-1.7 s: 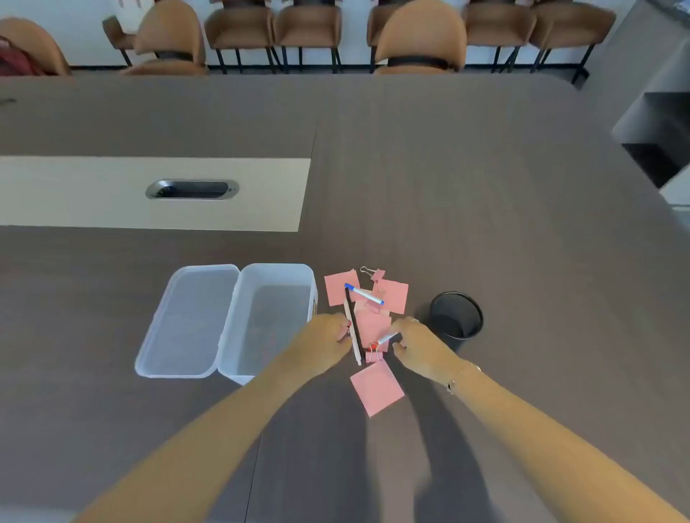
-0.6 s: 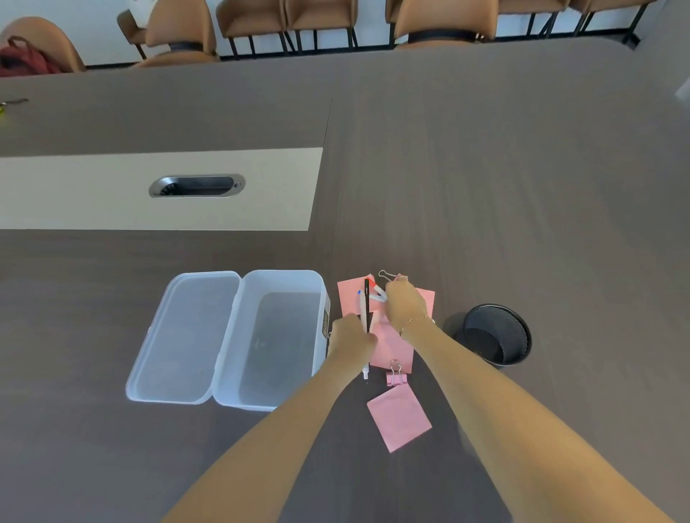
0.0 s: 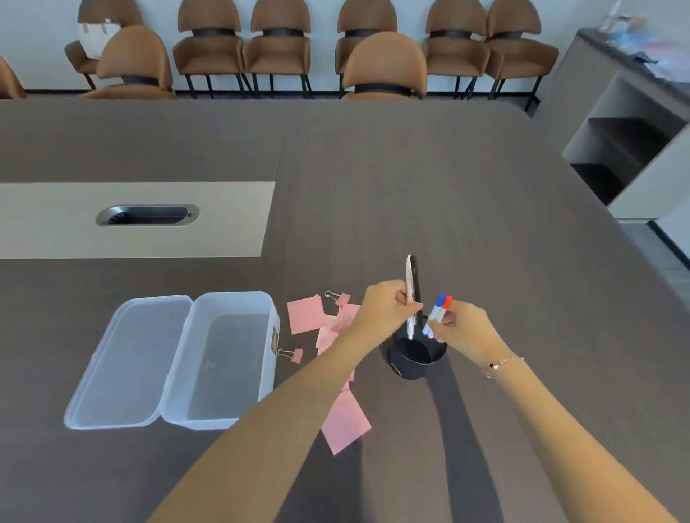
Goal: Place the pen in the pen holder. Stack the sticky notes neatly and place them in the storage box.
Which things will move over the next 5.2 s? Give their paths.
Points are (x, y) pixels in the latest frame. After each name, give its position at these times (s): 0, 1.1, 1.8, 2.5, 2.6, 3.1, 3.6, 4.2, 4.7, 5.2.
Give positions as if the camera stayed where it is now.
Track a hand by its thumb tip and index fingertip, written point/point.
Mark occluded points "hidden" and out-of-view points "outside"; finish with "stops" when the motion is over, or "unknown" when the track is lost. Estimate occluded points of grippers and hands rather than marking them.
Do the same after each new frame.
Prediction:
white pen: (410, 293) (409, 330) stops
black pen: (416, 289) (429, 318) stops
blue-capped white marker: (434, 314) (415, 354) stops
red-capped white marker: (441, 315) (422, 348) stops
pink sticky notes: (333, 334) (332, 353) (332, 331) (330, 324) (329, 323) (327, 331) (348, 306) (334, 316) (334, 334) (336, 334)
left hand: (417, 307)/(412, 310) (336, 425)/(325, 407) (300, 315)/(302, 312) (309, 320)/(299, 298) (305, 310)/(301, 295) (306, 286)/(298, 276) (296, 289)/(299, 279) (327, 325)/(332, 312) (314, 346)/(316, 324) (320, 343)/(330, 329)
right hand: (440, 323)/(434, 330) (358, 351)/(348, 344) (355, 350)/(359, 342) (355, 327)/(366, 314) (347, 333)/(365, 315) (338, 340)/(355, 325) (363, 313)/(362, 301) (342, 321)/(348, 309) (352, 339)/(350, 328) (356, 339)/(346, 329)

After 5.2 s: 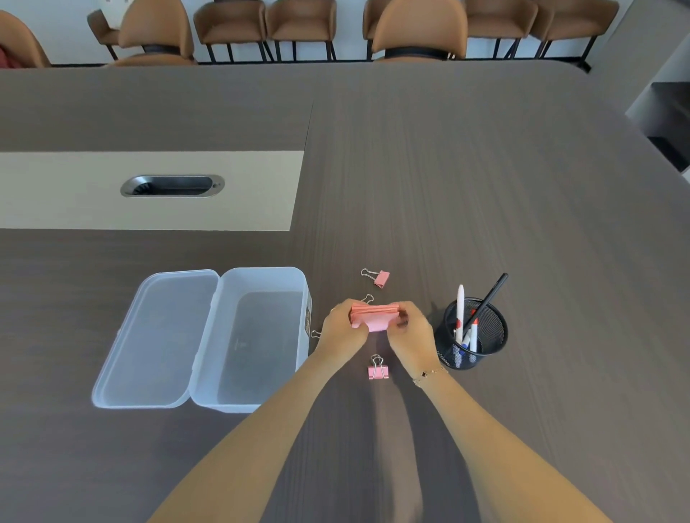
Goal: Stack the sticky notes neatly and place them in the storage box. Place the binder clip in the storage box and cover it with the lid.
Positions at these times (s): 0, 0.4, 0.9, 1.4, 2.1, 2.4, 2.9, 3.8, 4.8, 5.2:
pink sticky notes: (375, 316) (375, 318) (329, 265) (262, 298) (267, 308) stops
pink binder clip: (379, 278) (379, 278) (379, 278) (379, 278) (379, 278) (379, 278) (379, 278) (342, 253) (285, 339) (285, 339)
pink binder clip: (365, 301) (365, 301) (365, 301) (365, 301) (365, 301) (365, 301) (365, 301) (290, 257) (265, 363) (265, 363)
pink binder clip: (378, 371) (378, 371) (378, 371) (378, 371) (378, 371) (376, 369) hidden hidden (243, 391) (243, 391)
left hand: (358, 325)/(368, 310) (357, 315)/(358, 309) (310, 270)/(309, 262) (243, 313)/(257, 312) (303, 267)/(318, 260) (335, 337)/(333, 326) (340, 314)/(336, 311) (299, 268)/(288, 261) (187, 339)/(180, 315) (173, 349)/(109, 356)
right hand: (399, 323)/(387, 311) (395, 322)/(389, 316) (354, 268)/(352, 261) (284, 316)/(274, 312) (356, 299)/(350, 300) (367, 373)/(376, 368) (390, 300)/(395, 284) (354, 259)/(340, 257) (285, 331)/(278, 294) (299, 357)/(298, 347)

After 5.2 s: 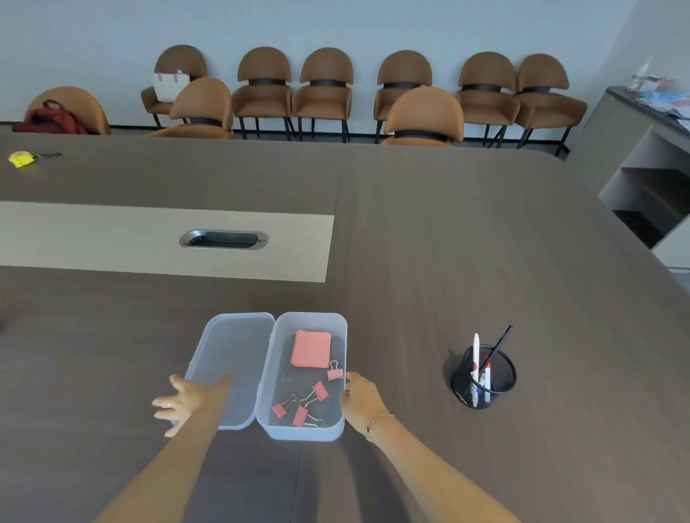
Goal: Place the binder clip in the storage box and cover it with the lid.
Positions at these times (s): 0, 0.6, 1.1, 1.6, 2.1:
translucent plastic box lid: (230, 368) (234, 348) (306, 368) stops
left hand: (236, 379)/(182, 383) (221, 313)/(231, 335) (299, 318)/(288, 319) (325, 381)/(275, 334) (324, 380)/(275, 333)
right hand: (345, 390)/(341, 382) (349, 382)/(347, 387) (356, 350)/(361, 372) (339, 381)/(339, 389) (340, 382)/(346, 383)

